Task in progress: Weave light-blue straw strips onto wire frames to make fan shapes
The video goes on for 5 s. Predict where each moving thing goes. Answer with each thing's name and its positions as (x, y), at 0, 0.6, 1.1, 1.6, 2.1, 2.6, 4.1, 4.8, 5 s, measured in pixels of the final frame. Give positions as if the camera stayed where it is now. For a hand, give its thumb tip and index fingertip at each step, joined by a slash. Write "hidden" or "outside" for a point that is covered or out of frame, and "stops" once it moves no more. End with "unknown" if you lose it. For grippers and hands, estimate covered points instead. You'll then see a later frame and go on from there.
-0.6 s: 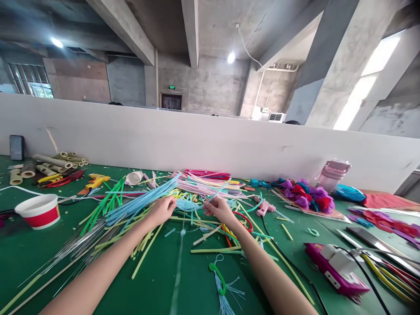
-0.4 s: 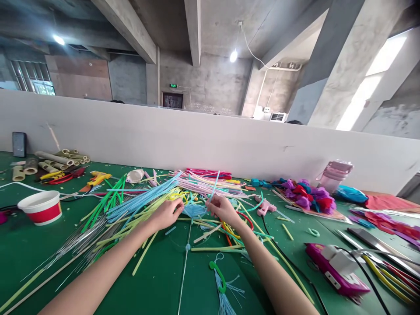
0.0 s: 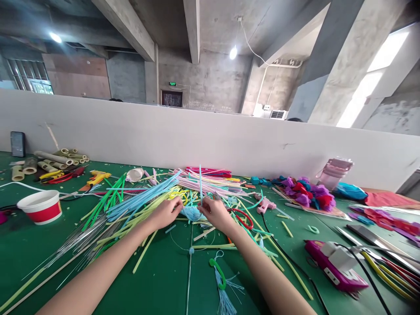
left hand: (184, 205)/(184, 209) (187, 205)/(185, 209) (187, 206)/(186, 207) (188, 205)/(189, 208) (183, 202)/(177, 211) (182, 208)/(178, 210) (190, 212)/(189, 207) (195, 220)/(189, 210) (193, 216)/(185, 211)
right hand: (199, 208)/(200, 209) (198, 213)/(191, 209) (192, 212)/(192, 206) (190, 212)/(189, 209) (191, 210)/(192, 215) (193, 209)/(192, 213) (191, 214)/(191, 211) (193, 203)/(195, 208) (195, 202)/(197, 206)

